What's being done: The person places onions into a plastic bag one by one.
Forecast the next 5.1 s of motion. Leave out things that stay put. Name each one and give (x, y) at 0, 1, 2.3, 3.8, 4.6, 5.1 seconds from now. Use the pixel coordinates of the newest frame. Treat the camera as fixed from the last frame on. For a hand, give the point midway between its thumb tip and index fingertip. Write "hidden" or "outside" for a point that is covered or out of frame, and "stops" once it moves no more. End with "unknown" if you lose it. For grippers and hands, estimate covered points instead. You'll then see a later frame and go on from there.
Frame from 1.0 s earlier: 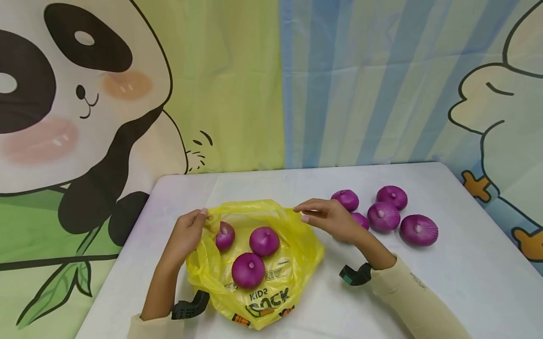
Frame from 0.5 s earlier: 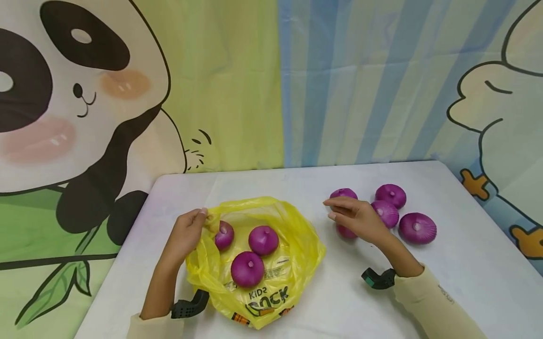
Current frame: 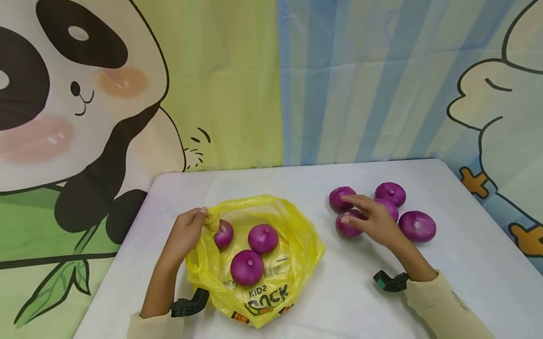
purple onion: (349, 224) (350, 223) (345, 211) (288, 192) (243, 205) (227, 232)
right hand: (341, 209) (340, 217) (333, 204) (278, 186) (230, 202) (213, 232)

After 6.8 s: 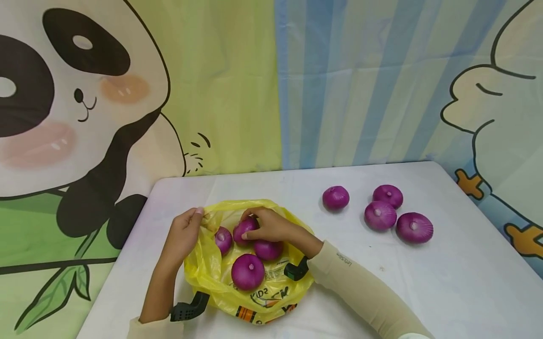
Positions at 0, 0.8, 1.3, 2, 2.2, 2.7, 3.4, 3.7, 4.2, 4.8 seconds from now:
purple onion: (335, 198) (335, 198) (335, 198) (335, 198) (335, 198) (335, 198) (335, 198) (335, 198) (332, 193) (321, 186)
right hand: (239, 231) (243, 228) (253, 220) (290, 196) (298, 191) (321, 177) (332, 182) (331, 186) (326, 192) (316, 184)

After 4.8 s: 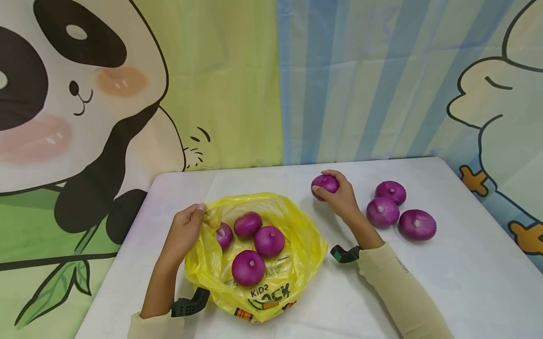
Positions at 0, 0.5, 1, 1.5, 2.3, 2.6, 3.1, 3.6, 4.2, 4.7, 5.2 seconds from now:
purple onion: (325, 186) (313, 181) (310, 173) (290, 172) (247, 208) (237, 222) (233, 231) (232, 235) (233, 235) (237, 245) (239, 245)
right hand: (318, 180) (307, 173) (302, 165) (280, 166) (235, 205) (226, 222) (221, 230) (219, 238) (222, 235) (228, 236) (249, 234)

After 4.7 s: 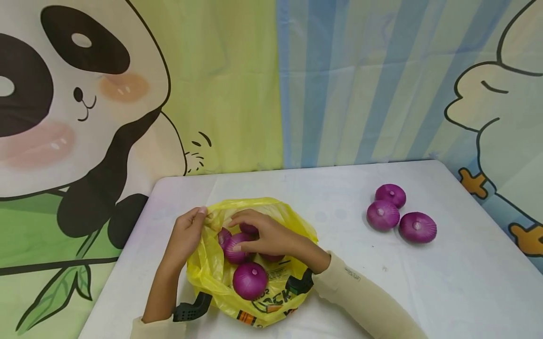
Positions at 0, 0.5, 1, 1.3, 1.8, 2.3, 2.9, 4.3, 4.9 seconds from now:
purple onion: (383, 215) (383, 215) (383, 215) (383, 215) (383, 215) (383, 215) (381, 214) (358, 212) (336, 205)
right hand: (229, 239) (250, 237) (284, 223) (297, 219) (332, 208) (365, 200) (377, 200) (347, 210) (327, 204)

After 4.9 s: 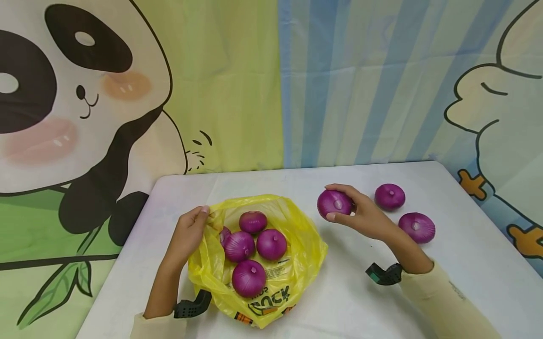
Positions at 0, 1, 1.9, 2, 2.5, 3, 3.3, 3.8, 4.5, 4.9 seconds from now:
purple onion: (335, 204) (271, 212) (249, 222) (249, 221) (248, 227) stops
right hand: (326, 203) (260, 213) (237, 221) (237, 220) (236, 228) (243, 222) (251, 222) (266, 212) (309, 203) (328, 206)

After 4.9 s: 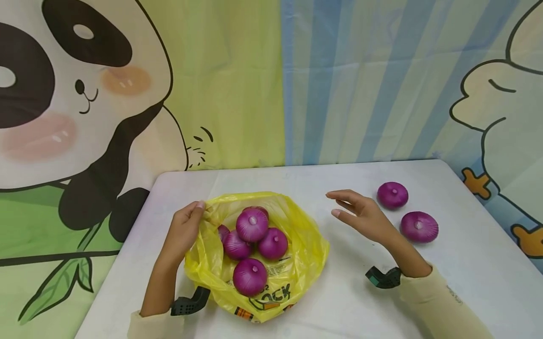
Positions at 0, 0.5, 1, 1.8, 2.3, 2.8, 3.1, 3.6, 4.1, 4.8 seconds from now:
purple onion: (419, 227) (419, 227) (419, 227) (419, 227) (420, 229) (420, 225) (411, 222) (384, 212) (344, 206) (303, 210)
right hand: (330, 205) (365, 200) (396, 203) (422, 210) (411, 220) (409, 216) (397, 214) (371, 205) (333, 201) (293, 205)

